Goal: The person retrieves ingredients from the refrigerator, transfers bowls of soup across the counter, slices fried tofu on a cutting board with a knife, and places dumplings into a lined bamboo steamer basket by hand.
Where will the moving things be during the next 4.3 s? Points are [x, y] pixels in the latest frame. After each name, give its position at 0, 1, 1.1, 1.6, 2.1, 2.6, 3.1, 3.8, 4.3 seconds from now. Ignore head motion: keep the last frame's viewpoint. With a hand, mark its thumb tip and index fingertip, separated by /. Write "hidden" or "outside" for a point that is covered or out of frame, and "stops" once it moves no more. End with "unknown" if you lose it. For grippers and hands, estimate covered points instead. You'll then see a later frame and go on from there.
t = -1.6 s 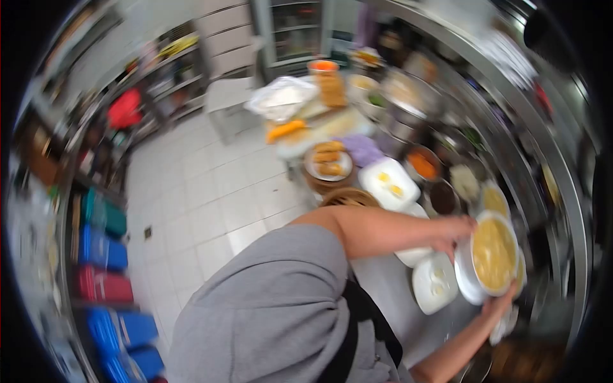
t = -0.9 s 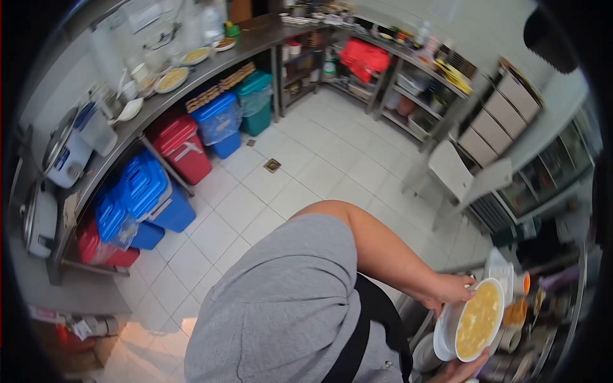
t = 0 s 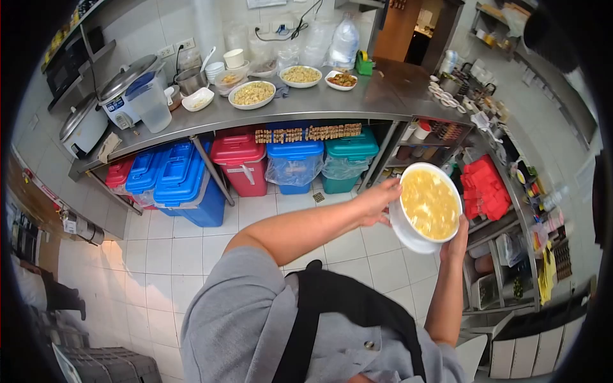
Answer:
white bowl of yellow soup on saucer: [427, 205] [379, 90] [379, 88] [375, 81] stops
left hand: [402, 184]/[400, 178] [364, 86]/[362, 87] [363, 85]/[360, 87] [348, 93]/[348, 96] [274, 216]/[264, 212] outside unknown
right hand: [462, 213]/[453, 206] [396, 85]/[391, 87] [394, 82]/[389, 84] [397, 70]/[394, 68] [274, 159]/[275, 161] [210, 254]/[212, 250] outside unknown

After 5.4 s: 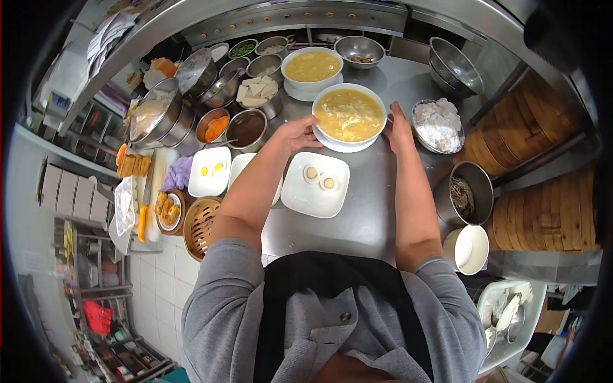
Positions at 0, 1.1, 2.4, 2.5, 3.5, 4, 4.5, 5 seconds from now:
white bowl of yellow soup on saucer: [349, 117] [193, 251] outside outside outside outside outside hidden
left hand: [318, 118]/[321, 116] [163, 284]/[177, 268] outside outside outside outside outside outside
right hand: [395, 100]/[390, 104] [212, 208]/[214, 205] [112, 370]/[116, 371] [115, 377]/[118, 378] outside outside outside outside

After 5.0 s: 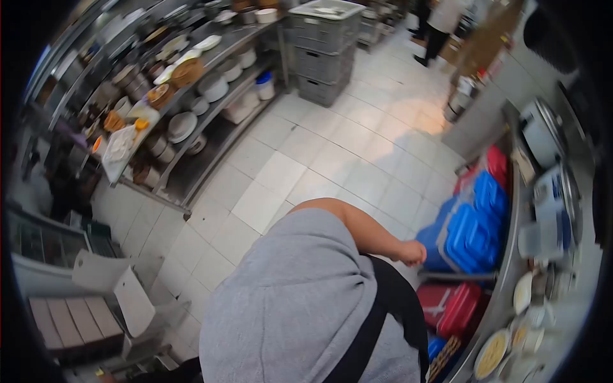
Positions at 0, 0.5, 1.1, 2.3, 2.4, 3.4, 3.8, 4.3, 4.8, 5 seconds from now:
white bowl of yellow soup on saucer: [176, 42] [176, 42] [176, 42] [176, 40] [176, 41] [190, 35] [199, 33] [202, 20] [196, 29] [195, 48]
left hand: [416, 260]/[420, 260] [269, 93]/[269, 92] [188, 45]/[186, 47] [175, 44]/[167, 54] [175, 44]/[167, 54] [188, 40]/[179, 49] [195, 37]/[188, 44] [196, 22]/[190, 27] [198, 28]/[181, 39] [203, 47]/[183, 61]
right hand: [435, 341]/[431, 340] [412, 159]/[410, 166] [272, 56]/[272, 59] [231, 23]/[231, 23] [230, 23]/[229, 24] [204, 25]/[203, 29] [202, 26]/[201, 33] [206, 13]/[204, 19] [194, 19]/[192, 30] [184, 40]/[182, 54]

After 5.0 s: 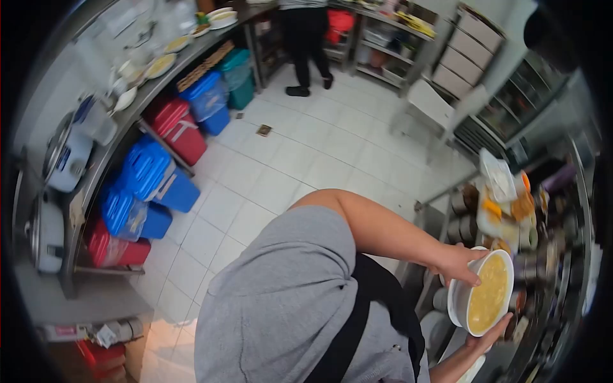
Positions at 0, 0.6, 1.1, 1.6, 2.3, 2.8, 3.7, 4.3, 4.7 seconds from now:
white bowl of yellow soup on saucer: [486, 292] [332, 70] [251, 32] [210, 26] [200, 27] [203, 27] hidden hidden hidden
left hand: [472, 283]/[486, 252] [314, 79]/[309, 70] [240, 42]/[233, 42] [203, 35]/[197, 37] [192, 37]/[188, 40] [214, 46]/[211, 43] [347, 154]/[374, 148] [452, 225]/[462, 228] [477, 283]/[478, 277]
right hand: [510, 309]/[499, 297] [374, 73]/[363, 77] [274, 23]/[266, 32] [225, 19]/[221, 26] [207, 25]/[204, 31] [244, 43]/[247, 45] [326, 254]/[323, 276] [427, 295]/[434, 309] [467, 305]/[476, 310]

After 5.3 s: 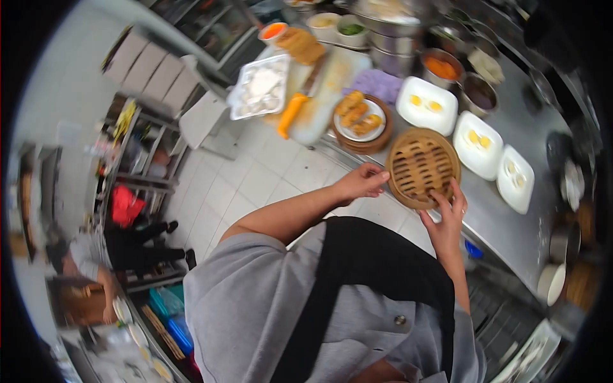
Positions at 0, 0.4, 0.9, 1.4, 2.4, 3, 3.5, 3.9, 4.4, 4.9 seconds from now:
knife with orange handle: [303, 94] [303, 94] [303, 94] [299, 92] [314, 110] [321, 117] [321, 117] [312, 126] [302, 113] [321, 94]
square piece of fried tofu: hidden [290, 38] [290, 38] [290, 38] [295, 39] [313, 37] [305, 25] [328, 87] [332, 88] [336, 88]
left hand: [387, 173]/[381, 173] [292, 169]/[290, 167] [245, 90]/[235, 78] [239, 85]/[242, 77] [285, 54]/[286, 27] [306, 44]/[307, 26] [285, 17]/[298, 20] [318, 83]/[327, 70] [312, 96]/[326, 74] [315, 97]/[326, 74]
right hand: [424, 212]/[435, 195] [433, 210]/[447, 191] [262, 88]/[261, 82] [282, 107]/[297, 89] [287, 120]/[306, 117] [304, 134]/[319, 125] [299, 136]/[313, 130] [280, 152]/[298, 139] [274, 145]/[291, 123] [302, 117]/[315, 96]

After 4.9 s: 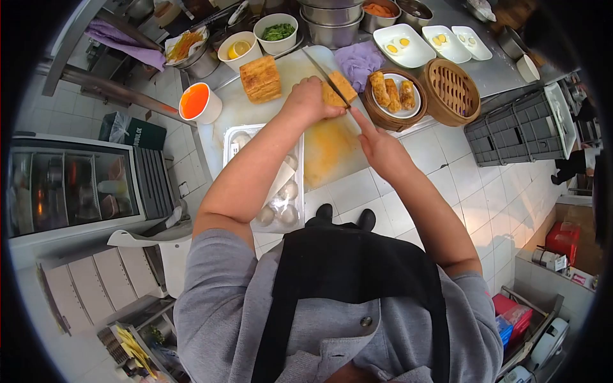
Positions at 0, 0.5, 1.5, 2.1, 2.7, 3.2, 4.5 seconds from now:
knife with orange handle: [347, 103] [357, 135] [364, 129] [354, 135] [324, 100] [329, 110] [321, 94]
square piece of fried tofu: [338, 90] [334, 94] [325, 97] stops
left hand: [338, 114]/[315, 86] [333, 116]/[310, 87] [329, 115]/[306, 73] [322, 116]/[309, 85] [319, 113]/[312, 87] [320, 117]/[305, 87] [315, 121]/[298, 88]
right hand: [363, 138]/[358, 107] [380, 176]/[371, 140] [377, 169]/[376, 137] [373, 179]/[370, 140] [333, 123]/[332, 95] [344, 144]/[341, 111] [349, 135]/[341, 101]

